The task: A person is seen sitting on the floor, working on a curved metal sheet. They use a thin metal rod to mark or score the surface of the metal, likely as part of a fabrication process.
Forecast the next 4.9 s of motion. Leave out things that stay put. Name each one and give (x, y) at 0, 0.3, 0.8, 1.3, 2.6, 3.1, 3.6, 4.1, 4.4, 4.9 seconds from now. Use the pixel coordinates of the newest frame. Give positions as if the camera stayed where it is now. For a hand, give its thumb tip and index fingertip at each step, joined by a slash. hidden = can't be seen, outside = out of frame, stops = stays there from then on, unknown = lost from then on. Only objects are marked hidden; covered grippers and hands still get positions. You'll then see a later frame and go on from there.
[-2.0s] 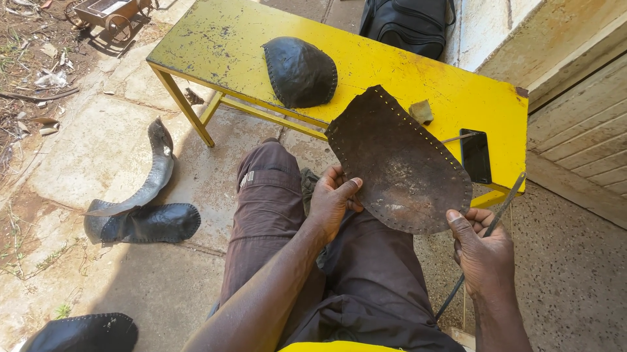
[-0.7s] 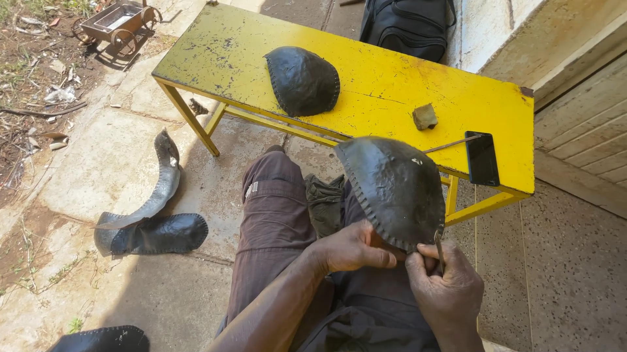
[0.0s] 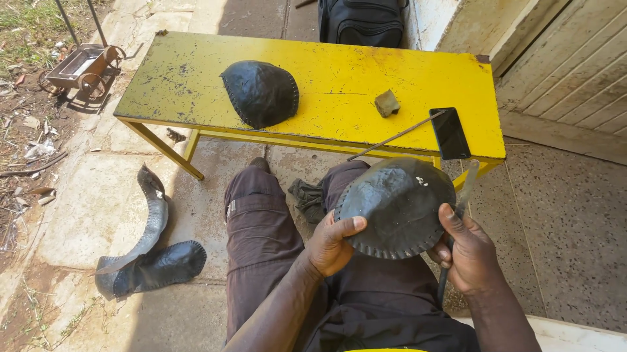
curved dark metal sheet with perforated edges: (397, 205) (412, 188) (409, 182) (406, 182) (408, 175) (404, 182) (403, 185) (422, 202) (445, 188) (435, 185)
thin metal hacksaw blade: (453, 233) (454, 234) (454, 229) (451, 226) (449, 226) (449, 230) (451, 232) (466, 229) (473, 224) (430, 219)
left hand: (359, 223)/(371, 206) (370, 213)/(374, 199) (376, 206)/(374, 198) (375, 204)/(372, 193) (378, 211)/(369, 196) (376, 218)/(370, 199) (376, 211)/(366, 188) (415, 263)/(399, 189) (380, 214)/(388, 202) (372, 217)/(377, 200)
right hand: (448, 212)/(437, 220) (450, 212)/(439, 216) (450, 203)/(437, 216) (444, 202)/(434, 216) (442, 207)/(443, 216) (442, 210)/(441, 216) (442, 210)/(433, 203) (449, 206)/(442, 203) (485, 185)/(437, 187) (416, 214)/(416, 175)

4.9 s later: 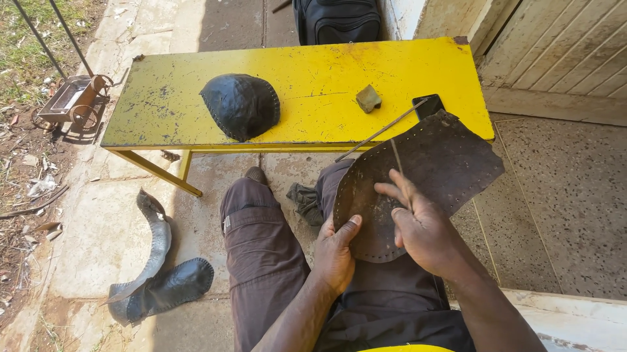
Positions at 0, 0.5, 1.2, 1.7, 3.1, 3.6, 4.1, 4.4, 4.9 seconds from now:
curved dark metal sheet with perforated edges: (416, 181) (373, 196) (356, 181) (349, 167) (345, 170) (377, 200) (370, 230) (362, 218) (364, 208)
thin metal hacksaw blade: (415, 217) (415, 248) (416, 249) (408, 242) (414, 219) (423, 203) (439, 211) (440, 245) (425, 257)
left hand: (357, 222)/(361, 203) (341, 215)/(346, 221) (329, 201)/(343, 207) (333, 193)/(340, 186) (357, 193)/(385, 197) (362, 217)/(366, 210) (333, 201)/(339, 200) (329, 191)/(344, 192) (334, 178)/(347, 176)
right hand: (399, 214)/(396, 173) (378, 249)/(362, 227) (393, 243)/(391, 217) (393, 219)/(380, 202) (388, 187)/(399, 178) (410, 191)/(413, 177) (415, 188)/(413, 183) (422, 238)/(415, 206) (408, 250)/(394, 214)

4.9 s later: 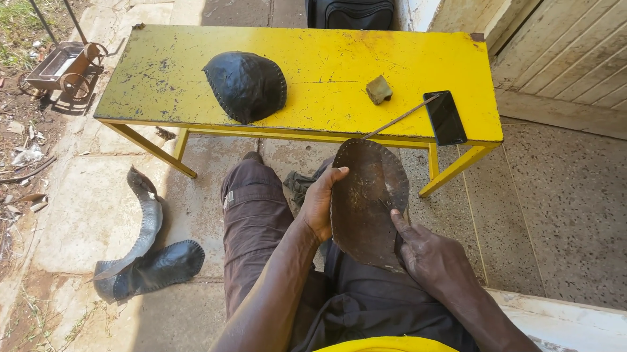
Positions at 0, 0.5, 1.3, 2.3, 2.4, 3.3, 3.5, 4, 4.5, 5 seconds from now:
curved dark metal sheet with perforated edges: (369, 203) (360, 220) (382, 179) (366, 162) (366, 163) (370, 166) (369, 167) (366, 163) (371, 164) (372, 168)
thin metal hacksaw blade: (425, 256) (436, 249) (418, 254) (416, 254) (415, 254) (407, 249) (411, 257) (401, 246) (409, 245) (410, 266)
left hand: (341, 172)/(354, 170) (329, 200)/(348, 166) (358, 199)/(357, 180) (333, 178)/(339, 171) (340, 178)/(340, 168) (347, 187)/(350, 182) (345, 185)/(348, 182) (343, 184)/(346, 178) (348, 185)/(351, 181) (342, 190)/(347, 179)
right hand: (408, 248)/(397, 211) (413, 232)/(411, 202) (392, 238)/(388, 210) (388, 229)/(385, 209) (386, 231)/(382, 209) (383, 218)/(371, 203) (385, 232)/(370, 212) (373, 218)/(361, 197) (384, 222)/(368, 199) (384, 232)/(376, 209)

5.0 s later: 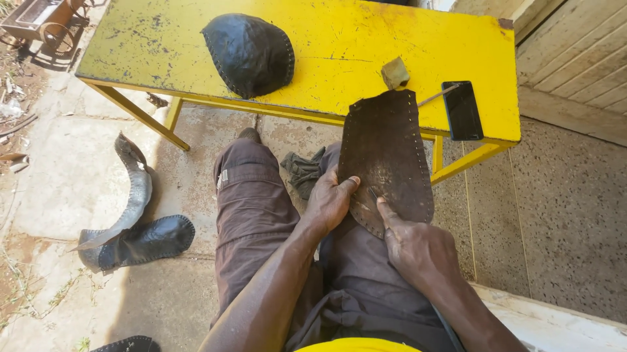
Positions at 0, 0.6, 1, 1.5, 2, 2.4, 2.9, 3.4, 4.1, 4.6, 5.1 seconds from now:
thin metal hacksaw blade: (418, 266) (420, 270) (421, 270) (420, 260) (422, 265) (412, 262) (441, 279) (426, 272) (418, 273) (417, 271) (415, 265)
left hand: (353, 182)/(358, 169) (359, 177)/(361, 167) (358, 179)/(360, 170) (360, 177)/(362, 168) (359, 180)/(361, 178) (352, 179)/(356, 173) (361, 177)/(365, 172) (359, 172)/(360, 161) (360, 175)/(355, 157) (360, 174)/(359, 156) (360, 177)/(361, 166)
right hand: (394, 229)/(386, 203) (396, 232)/(381, 208) (394, 237)/(384, 218) (392, 208)/(376, 187) (396, 227)/(377, 202) (380, 209)/(362, 191) (419, 224)/(408, 203) (392, 216)/(388, 194) (387, 221)/(376, 197) (387, 211)/(376, 191) (389, 206)/(376, 186)

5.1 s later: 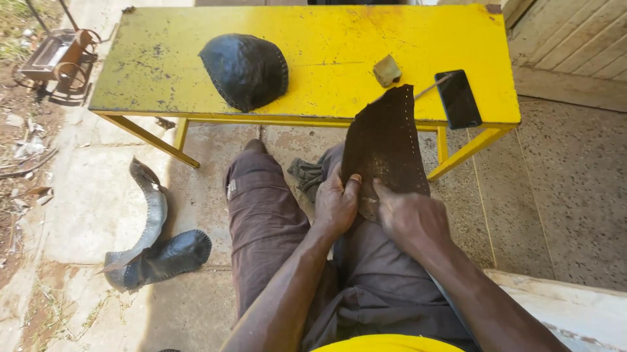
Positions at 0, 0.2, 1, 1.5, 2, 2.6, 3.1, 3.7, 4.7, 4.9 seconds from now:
thin metal hacksaw blade: (421, 259) (424, 271) (422, 272) (417, 264) (421, 262) (421, 267) (420, 254) (424, 265) (435, 259) (442, 263)
right hand: (389, 202)/(376, 184) (393, 219)/(379, 200) (391, 216)/(379, 196) (384, 204)/(374, 185) (384, 203)/(376, 188) (384, 210)/(372, 187) (382, 197)/(376, 188) (389, 200)/(379, 188) (397, 207)/(380, 189) (401, 214)/(384, 195)

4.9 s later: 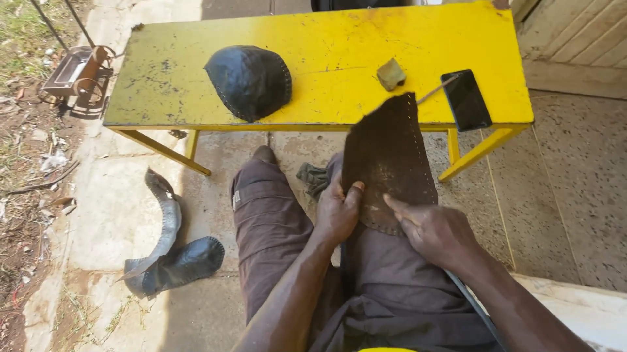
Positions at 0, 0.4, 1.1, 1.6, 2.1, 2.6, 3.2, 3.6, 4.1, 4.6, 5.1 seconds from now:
curved dark metal sheet with perforated edges: (388, 163) (385, 162) (386, 172) (388, 169) (383, 167) (370, 158) (291, 106) (350, 95) (280, 90) (304, 128) (356, 152)
thin metal hacksaw blade: (446, 268) (440, 256) (439, 269) (438, 267) (428, 257) (474, 248) (414, 253) (423, 246) (428, 249) (420, 244) (445, 251)
left hand: (363, 184)/(363, 172) (360, 182)/(362, 170) (363, 184)/(364, 181) (363, 183)/(366, 177) (357, 181)/(362, 176) (344, 177)/(348, 168) (270, 144)/(266, 128) (303, 117)/(296, 94) (259, 122)/(258, 109) (287, 162)/(299, 162) (331, 188)/(334, 174)
right hand: (402, 218)/(385, 199) (394, 202)/(376, 185) (399, 222)/(379, 199) (394, 219)/(374, 201) (388, 209)/(367, 188) (470, 207)/(474, 171) (416, 237)/(398, 229) (427, 229)/(407, 228) (429, 229)/(410, 227) (411, 230)/(403, 221) (426, 205)/(430, 195)

